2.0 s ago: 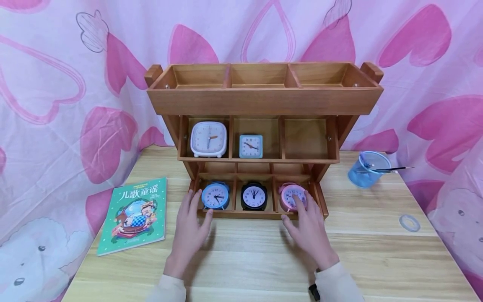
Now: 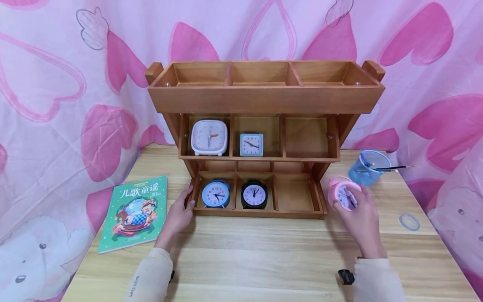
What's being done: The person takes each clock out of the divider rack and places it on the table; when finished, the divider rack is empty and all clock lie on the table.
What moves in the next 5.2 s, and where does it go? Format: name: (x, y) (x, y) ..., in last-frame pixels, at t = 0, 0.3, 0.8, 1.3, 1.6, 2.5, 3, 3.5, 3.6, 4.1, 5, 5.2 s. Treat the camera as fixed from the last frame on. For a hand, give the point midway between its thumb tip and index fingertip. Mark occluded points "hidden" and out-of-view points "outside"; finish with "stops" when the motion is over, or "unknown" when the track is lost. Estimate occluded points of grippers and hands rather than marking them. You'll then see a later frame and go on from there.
black round alarm clock: (254, 195) (254, 195) (254, 195) (254, 195) (254, 195) (252, 193) (253, 190) (293, 194) (307, 198) (372, 207) stops
right hand: (343, 196) (341, 200) (339, 199) (279, 198) (254, 198) (246, 197) (248, 193) (289, 196) (302, 199) (371, 204) stops

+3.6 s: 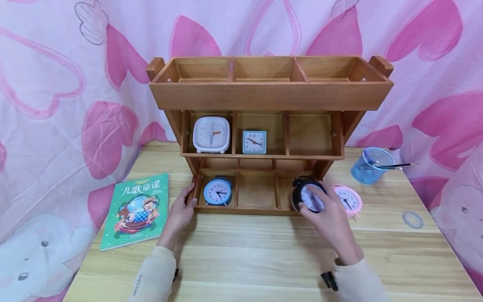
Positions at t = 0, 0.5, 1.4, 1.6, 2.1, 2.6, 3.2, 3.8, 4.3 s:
black round alarm clock: (310, 196) (377, 205) stops
right hand: (306, 198) (375, 202) (376, 201) (373, 204) (374, 202) (335, 194) (220, 199) (208, 190) (209, 190)

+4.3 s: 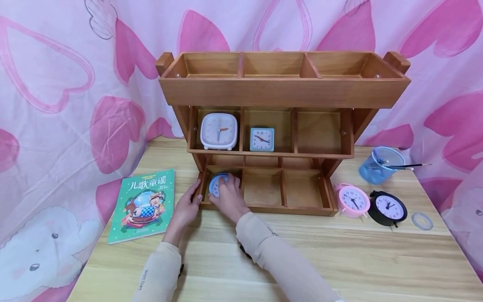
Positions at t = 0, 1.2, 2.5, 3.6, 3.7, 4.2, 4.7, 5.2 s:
blue round alarm clock: (220, 186) (327, 206) (411, 250) (425, 254) stops
small teal square clock: (262, 139) (262, 139) (262, 139) (262, 139) (262, 139) (261, 140) (261, 139) (281, 142)
right hand: (215, 187) (326, 202) (414, 244) (281, 142) (270, 137) (261, 134) (263, 133) (288, 137)

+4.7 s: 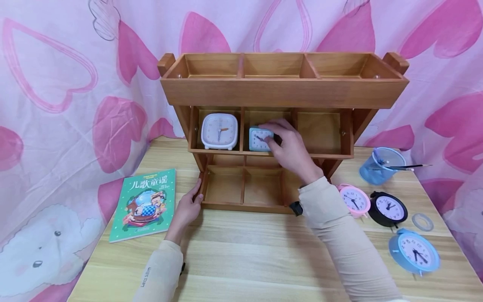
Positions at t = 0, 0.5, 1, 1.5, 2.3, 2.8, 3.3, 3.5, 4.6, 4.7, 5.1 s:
small teal square clock: (261, 139) (281, 142) (350, 175) (368, 234) (363, 233) stops
right hand: (263, 133) (287, 136) (362, 174) (375, 228) (372, 226) (351, 204) (269, 153) (243, 134) (223, 122) stops

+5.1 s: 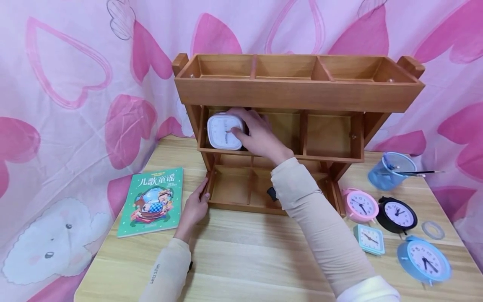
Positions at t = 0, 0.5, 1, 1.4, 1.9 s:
white square alarm clock: (225, 132) (229, 126) (263, 140) (306, 194) (362, 260)
right hand: (229, 121) (237, 114) (278, 128) (322, 179) (373, 241)

